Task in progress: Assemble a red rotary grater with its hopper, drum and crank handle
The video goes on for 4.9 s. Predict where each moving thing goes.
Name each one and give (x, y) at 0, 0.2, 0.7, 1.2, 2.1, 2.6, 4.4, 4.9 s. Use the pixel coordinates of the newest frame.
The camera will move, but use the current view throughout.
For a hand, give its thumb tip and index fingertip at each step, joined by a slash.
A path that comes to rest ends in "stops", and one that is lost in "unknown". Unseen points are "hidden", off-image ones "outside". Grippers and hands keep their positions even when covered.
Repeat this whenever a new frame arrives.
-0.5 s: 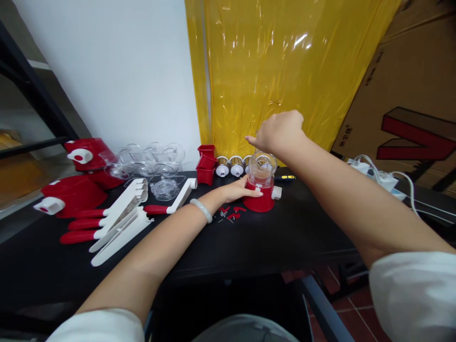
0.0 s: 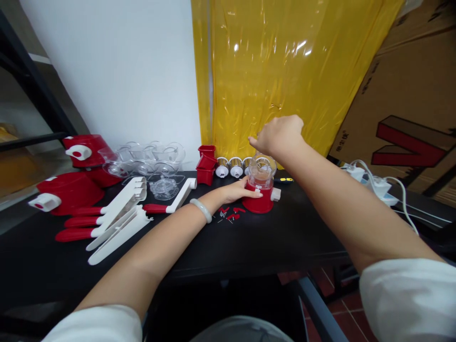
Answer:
clear plastic hopper: (261, 166) (262, 166) (262, 166) (262, 160) (257, 159) (248, 160) stops
red grater base: (259, 199) (259, 199) (259, 199) (257, 198) (252, 198) (241, 195) stops
left hand: (263, 196)/(265, 177) (263, 196)/(265, 177) (262, 199)/(263, 177) (262, 199)/(262, 179) (253, 191)/(255, 170) (242, 186)/(246, 170) (225, 190)/(229, 176) (240, 199)/(243, 167)
right hand: (241, 137)/(255, 137) (242, 139)/(261, 141) (240, 132)/(261, 139) (262, 155)/(254, 131) (248, 147)/(262, 139) (240, 145)/(258, 139) unknown

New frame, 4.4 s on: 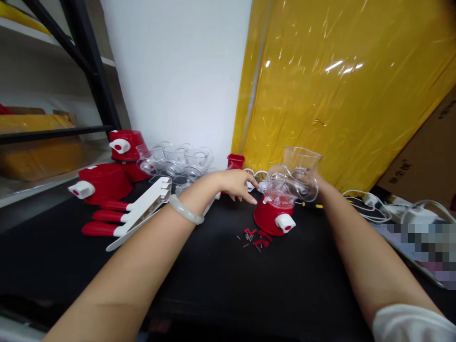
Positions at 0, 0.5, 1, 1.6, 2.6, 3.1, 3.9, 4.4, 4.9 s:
clear plastic hopper: (292, 177) (292, 177) (292, 177) (281, 161) (290, 173) stops
red grater base: (273, 217) (273, 218) (274, 216) (277, 205) (274, 209) (272, 211) (271, 214) stops
metal grating drum: hidden (329, 171) (333, 171) (339, 170) (321, 175) (314, 181) (295, 182) (290, 182) (290, 182)
left hand: (258, 207)/(259, 190) (274, 222)/(277, 183) (281, 218)/(278, 188) (282, 199)/(276, 183) (282, 209)/(277, 184) (280, 211)/(277, 185) (278, 215)/(277, 186) stops

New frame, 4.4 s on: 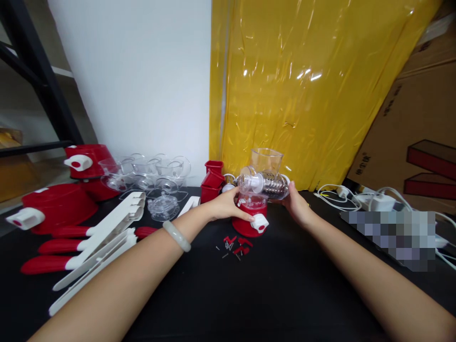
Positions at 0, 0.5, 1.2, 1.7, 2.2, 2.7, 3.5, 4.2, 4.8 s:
metal grating drum: (268, 184) (267, 184) (268, 185) (268, 184) (264, 184) (258, 183) stops
white crank handle with red grip: (188, 207) (188, 207) (188, 207) (188, 207) (188, 207) (188, 207) (183, 216) (217, 194) (225, 193)
left hand: (256, 222)/(256, 190) (256, 221)/(255, 192) (256, 222)/(255, 191) (255, 222)/(252, 188) (255, 222)/(253, 190) (234, 212)/(232, 188) (191, 212)/(189, 200) (218, 188)/(214, 174) (226, 191)/(221, 173)
right hand: (288, 180)/(271, 179) (285, 183)/(283, 186) (286, 187)/(285, 186) (286, 188)/(287, 186) (285, 188)/(282, 187) (278, 191)/(278, 188) (279, 191)/(277, 188) (277, 189)/(275, 191) (276, 189)/(274, 192)

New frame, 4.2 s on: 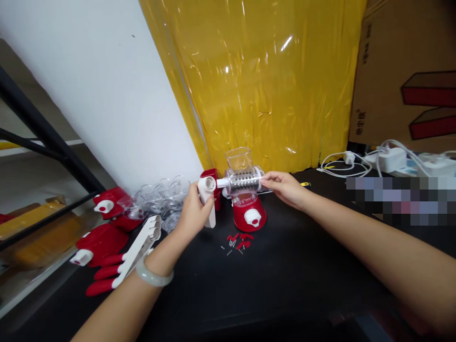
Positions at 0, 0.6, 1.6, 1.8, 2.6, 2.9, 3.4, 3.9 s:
white crank handle with red grip: (209, 202) (215, 200) (216, 203) (216, 205) (218, 205) (217, 205) (218, 211) (212, 163)
left hand: (212, 196)/(205, 184) (219, 196)/(211, 181) (218, 193)/(214, 176) (218, 192)/(213, 175) (222, 191)/(216, 175) (222, 194)/(219, 176) (204, 236)/(204, 235) (191, 149)/(191, 148)

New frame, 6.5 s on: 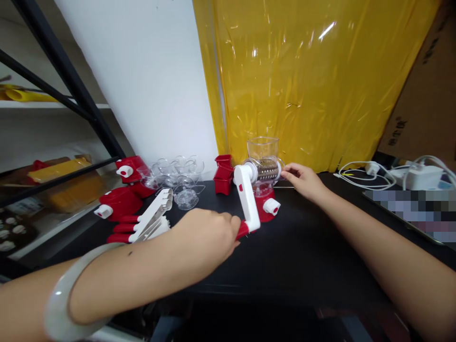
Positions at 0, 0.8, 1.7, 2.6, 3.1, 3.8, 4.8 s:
white crank handle with red grip: (247, 201) (229, 182) (233, 150) (256, 175) (226, 165) (246, 194) (229, 153)
left hand: (235, 240)/(228, 238) (212, 198)/(204, 195) (210, 128)/(206, 130) (247, 188)/(235, 187) (211, 160)/(203, 159) (238, 235)/(251, 231) (204, 133)/(201, 137)

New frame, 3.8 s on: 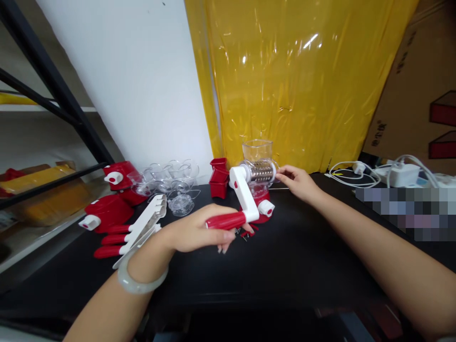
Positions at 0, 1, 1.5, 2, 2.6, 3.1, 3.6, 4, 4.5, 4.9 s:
metal grating drum: (261, 172) (259, 172) (265, 171) (268, 172) (269, 167) (268, 172) stops
white crank handle with red grip: (244, 197) (224, 156) (225, 177) (239, 180) (269, 185) (253, 148) (235, 151) (230, 161) (235, 182) (257, 202)
left hand: (239, 239)/(250, 234) (200, 136)/(196, 140) (203, 191)/(201, 185) unknown

